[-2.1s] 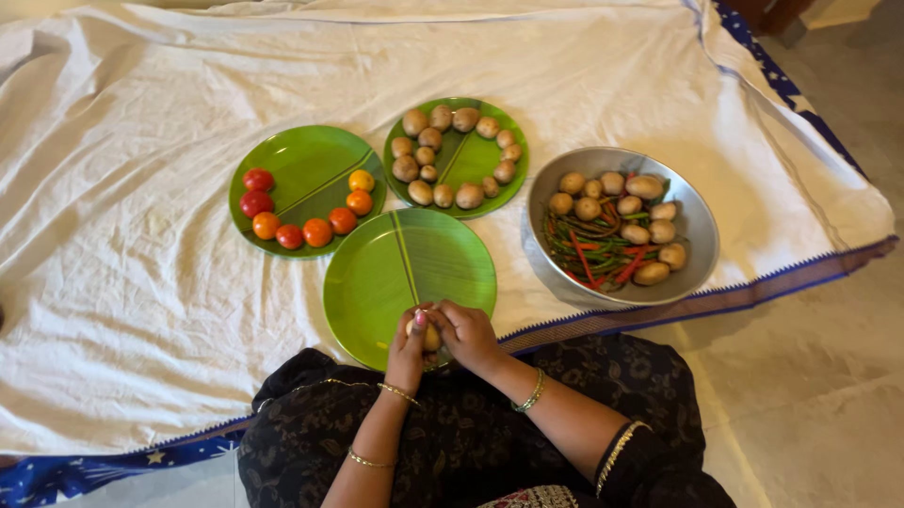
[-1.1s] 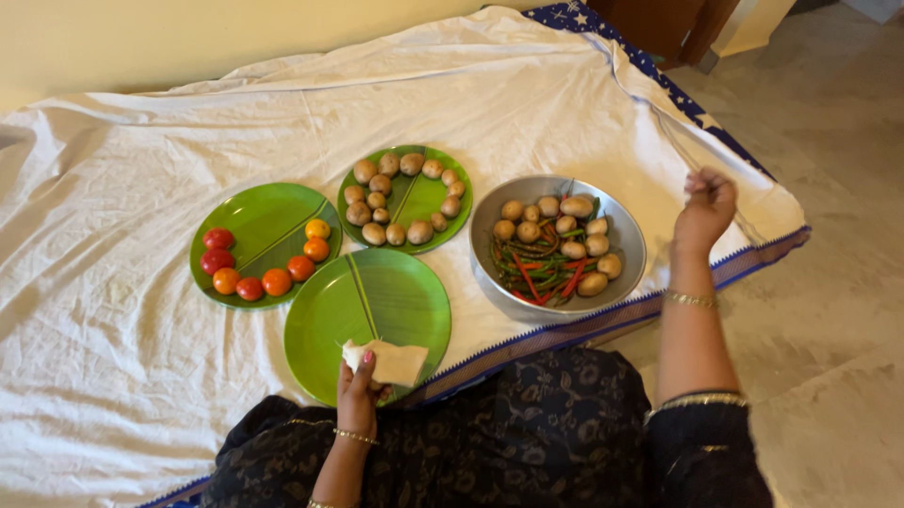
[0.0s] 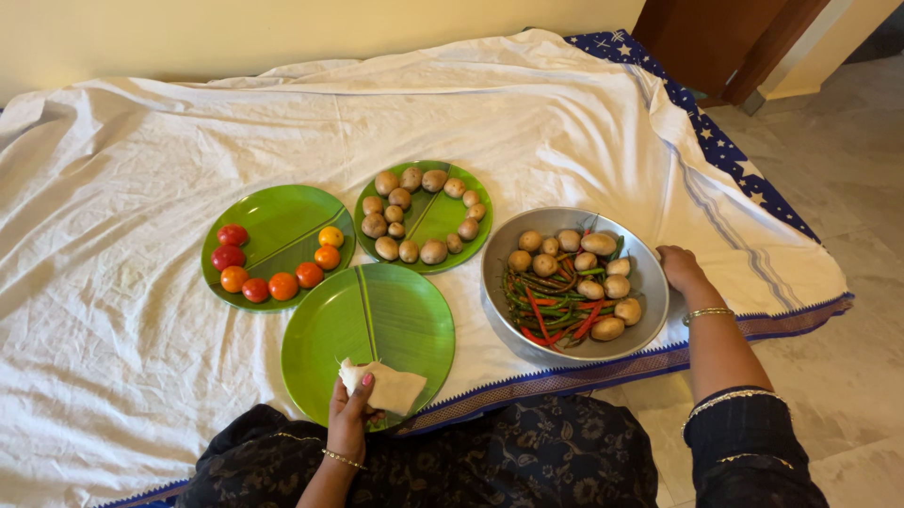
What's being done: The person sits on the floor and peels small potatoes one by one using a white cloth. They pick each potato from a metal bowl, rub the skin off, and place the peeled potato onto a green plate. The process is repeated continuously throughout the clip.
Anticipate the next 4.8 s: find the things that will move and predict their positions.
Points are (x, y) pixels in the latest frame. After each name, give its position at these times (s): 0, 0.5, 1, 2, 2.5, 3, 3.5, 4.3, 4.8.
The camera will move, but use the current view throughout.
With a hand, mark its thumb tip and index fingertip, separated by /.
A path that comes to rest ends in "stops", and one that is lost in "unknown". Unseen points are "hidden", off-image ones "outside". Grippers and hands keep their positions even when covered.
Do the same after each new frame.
small white cloth: (384, 385) (382, 384) (356, 383) (379, 387) (377, 394) (379, 400) (377, 393) (385, 388) (378, 382)
oval light brown potato: hidden hidden hidden (388, 399) (380, 384) (373, 389) (370, 402) (392, 402) (377, 389)
left hand: (367, 376)/(368, 372) (364, 375)/(363, 369) (368, 380)/(377, 367) (381, 389)/(390, 379) (360, 377)/(376, 366) (361, 377)/(375, 365) (341, 385)/(370, 371) (387, 405)/(388, 363) (389, 398)/(381, 366)
right hand: (649, 258)/(651, 249) (681, 218)/(709, 206) (369, 412)/(367, 367) (385, 376)/(389, 381) (363, 406)/(368, 369) (377, 382)/(371, 366) (374, 402)/(366, 382) (393, 375)/(385, 380) (382, 393)/(371, 374)

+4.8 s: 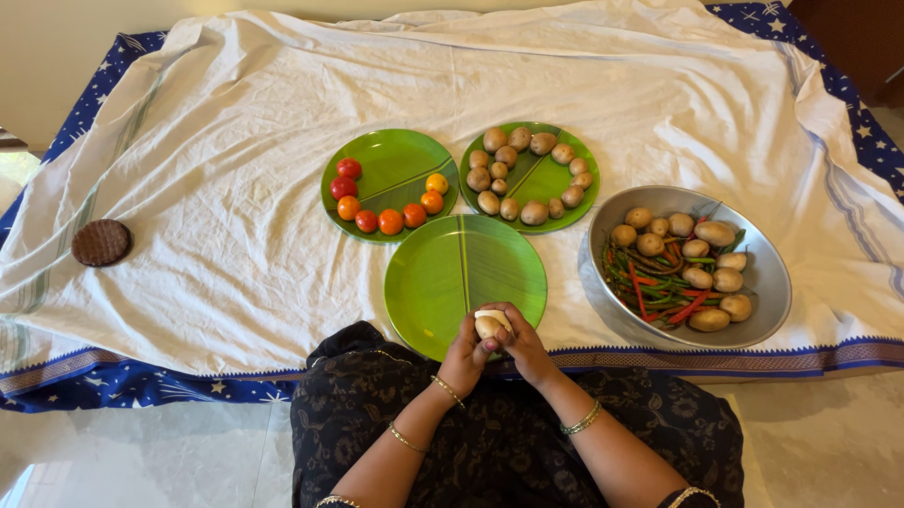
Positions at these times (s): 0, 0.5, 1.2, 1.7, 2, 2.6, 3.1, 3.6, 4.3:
small white cloth: (493, 320) (492, 323) (501, 318) (482, 333) (500, 323) (497, 322) (486, 321) (476, 357) (478, 341)
oval light brown potato: (487, 327) (487, 329) (479, 327) (483, 328) (485, 328) (484, 341) (474, 339) (464, 328) (438, 325)
left hand: (496, 339)/(487, 309) (485, 328)/(490, 317) (480, 325)/(474, 295) (460, 323)/(477, 293) (484, 329)/(487, 302) (475, 321)/(487, 311) (462, 314)/(480, 303) (452, 306)/(471, 322) (419, 298)/(450, 311)
right hand: (500, 329)/(483, 313) (502, 323)/(483, 313) (494, 322)/(493, 312) (473, 346)/(473, 324) (492, 317)/(493, 304) (489, 323)/(491, 314) (481, 332)/(482, 320) (461, 365)/(465, 353) (466, 344)/(479, 338)

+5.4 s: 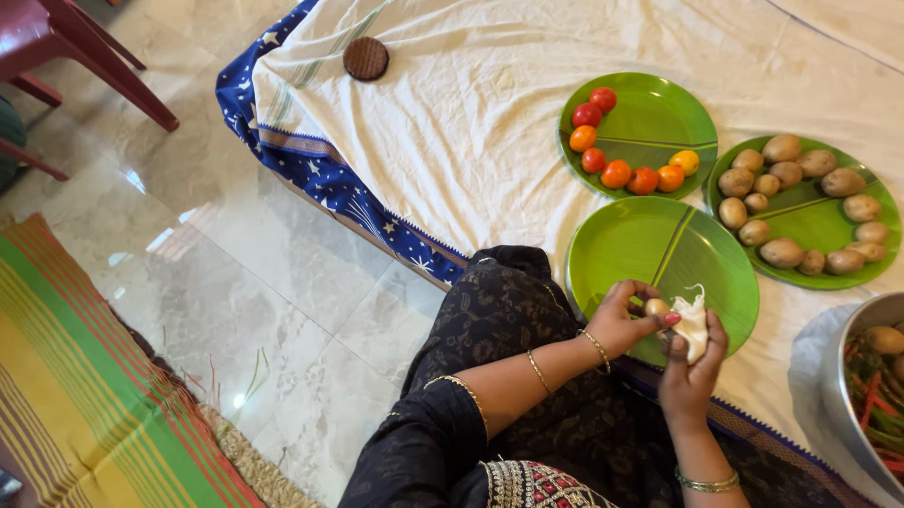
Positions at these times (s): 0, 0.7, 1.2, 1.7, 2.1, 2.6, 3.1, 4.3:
small white cloth: (691, 326) (677, 340) (707, 337) (679, 338) (688, 334) (706, 341) (698, 336) (681, 338)
oval light brown potato: (657, 309) (669, 329) (678, 344) (670, 349) (659, 328) (676, 340) (677, 335) (665, 338)
left hand: (670, 322)/(652, 296) (671, 313)/(661, 332) (683, 345)/(654, 351) (679, 340)/(652, 340) (671, 329)/(658, 322) (677, 344)/(680, 322) (670, 320)/(685, 317) (661, 306)/(676, 312)
right hand: (677, 337)/(706, 313) (659, 342)/(678, 319) (712, 332)/(691, 335) (695, 340)/(666, 334) (679, 341)/(674, 324) (714, 332)/(689, 332) (703, 339)/(670, 329) (659, 342)/(665, 323)

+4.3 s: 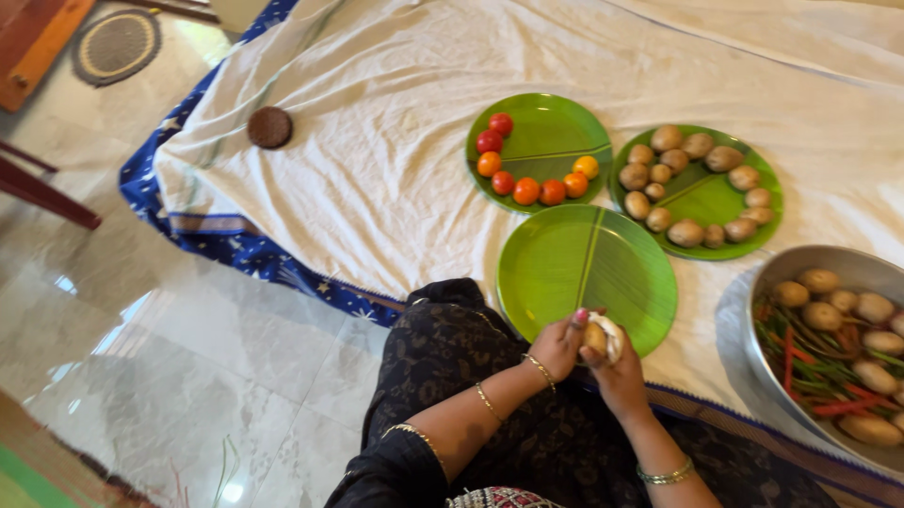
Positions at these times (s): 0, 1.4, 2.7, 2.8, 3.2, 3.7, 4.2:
small white cloth: (609, 336) (617, 352) (668, 340) (668, 339) (668, 341) (663, 341) (662, 335)
oval light brown potato: (595, 340) (605, 327) (679, 209) (679, 209) (677, 216) (681, 214) (696, 214)
left hand: (583, 311)/(601, 311) (594, 351)/(603, 318) (686, 224)/(681, 200) (689, 223)/(680, 200) (686, 224)/(681, 208) (676, 227)/(679, 220) (693, 227)/(703, 209)
right hand: (588, 346)/(593, 323) (610, 345)/(590, 343) (668, 339)/(644, 340) (668, 340)/(645, 336) (666, 337)/(645, 333) (667, 339)/(647, 324) (669, 334)/(643, 325)

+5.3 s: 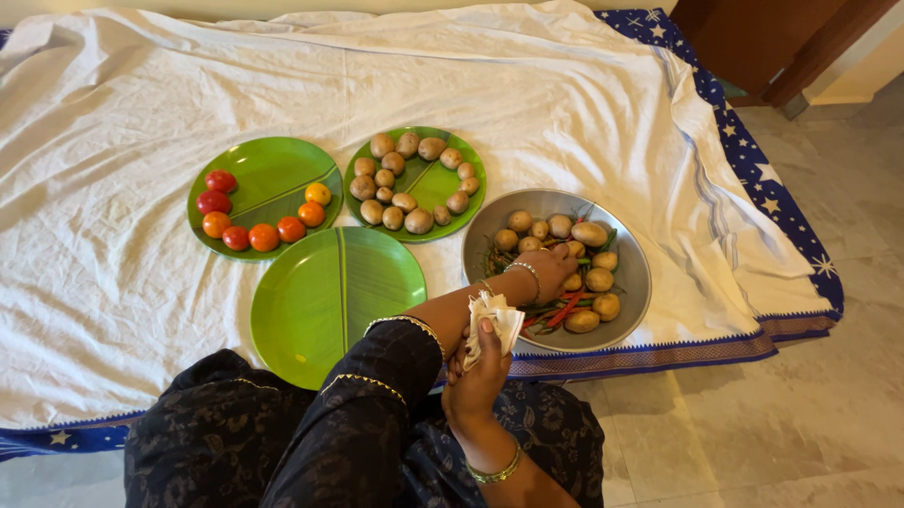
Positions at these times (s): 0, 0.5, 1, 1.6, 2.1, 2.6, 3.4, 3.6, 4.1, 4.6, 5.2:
small white cloth: (493, 325) (388, 349) (382, 296) (384, 315) (383, 318) (372, 318) (385, 317) (384, 316) (376, 315) (379, 318) (373, 328)
small oblong light brown potato: (572, 281) (504, 230) (308, 310) (375, 325) (373, 327) (372, 329) (366, 330) (367, 330) (368, 328) (362, 335) (365, 335)
left hand: (560, 290)/(569, 270) (508, 244)/(496, 214) (309, 324)/(298, 311) (351, 351)/(349, 326) (364, 348)/(345, 330) (356, 350)/(348, 324) (355, 351)/(346, 320) (344, 343)/(348, 315) (358, 353)/(347, 312) (362, 355)/(347, 315) (341, 342)/(351, 312)
right hand: (490, 321)/(472, 329) (404, 344)/(380, 348) (374, 309)/(381, 280) (374, 322)/(372, 315) (387, 309)/(372, 321) (370, 324)/(366, 320) (379, 314)/(375, 320) (379, 314)/(374, 318) (373, 325)/(372, 309) (372, 317)/(371, 316) (364, 333)/(362, 327)

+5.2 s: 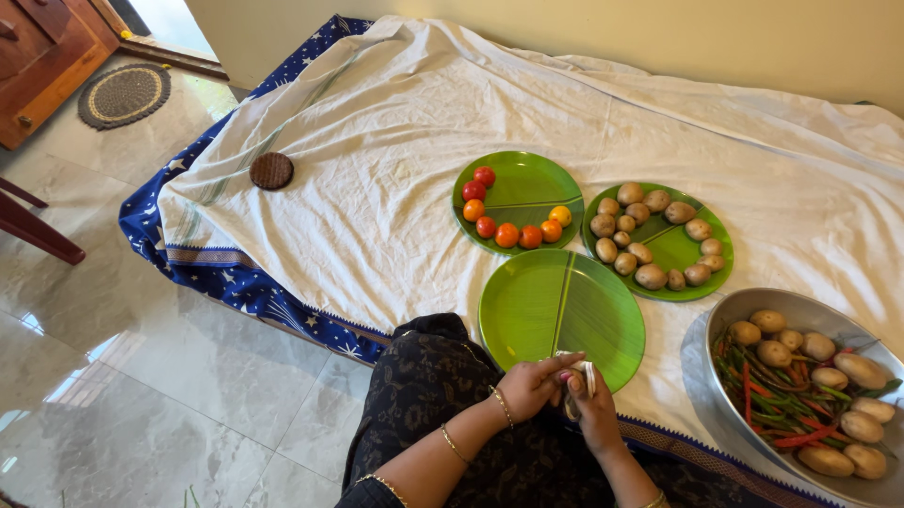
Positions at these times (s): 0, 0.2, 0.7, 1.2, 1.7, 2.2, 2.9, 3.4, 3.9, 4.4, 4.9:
small white cloth: (581, 375) (579, 380) (581, 380) (578, 377) (584, 378) (582, 378) (558, 394) (576, 377) (568, 384) (571, 376) (576, 374)
small oblong light brown potato: (572, 378) (569, 378) (563, 379) (566, 372) (566, 368) (562, 378) (546, 389) (567, 384) (558, 390) (567, 386) (558, 366)
left hand: (562, 376)/(580, 353) (571, 378)/(578, 350) (561, 371)/(574, 351) (552, 369)/(567, 352) (559, 374)/(565, 353) (568, 395)/(572, 363) (547, 362)/(541, 376) (567, 400)/(558, 370) (559, 384)/(552, 383) (573, 404)/(549, 398) (559, 383)/(542, 368)
right hand: (575, 377)/(565, 368) (587, 377)/(567, 372) (579, 375)/(568, 373) (580, 380)/(564, 367) (578, 379)/(572, 370) (581, 375)/(571, 373) (546, 397)/(546, 382) (571, 386)/(566, 371) (570, 388)/(564, 377) (586, 377)/(571, 379) (572, 378)/(570, 368)

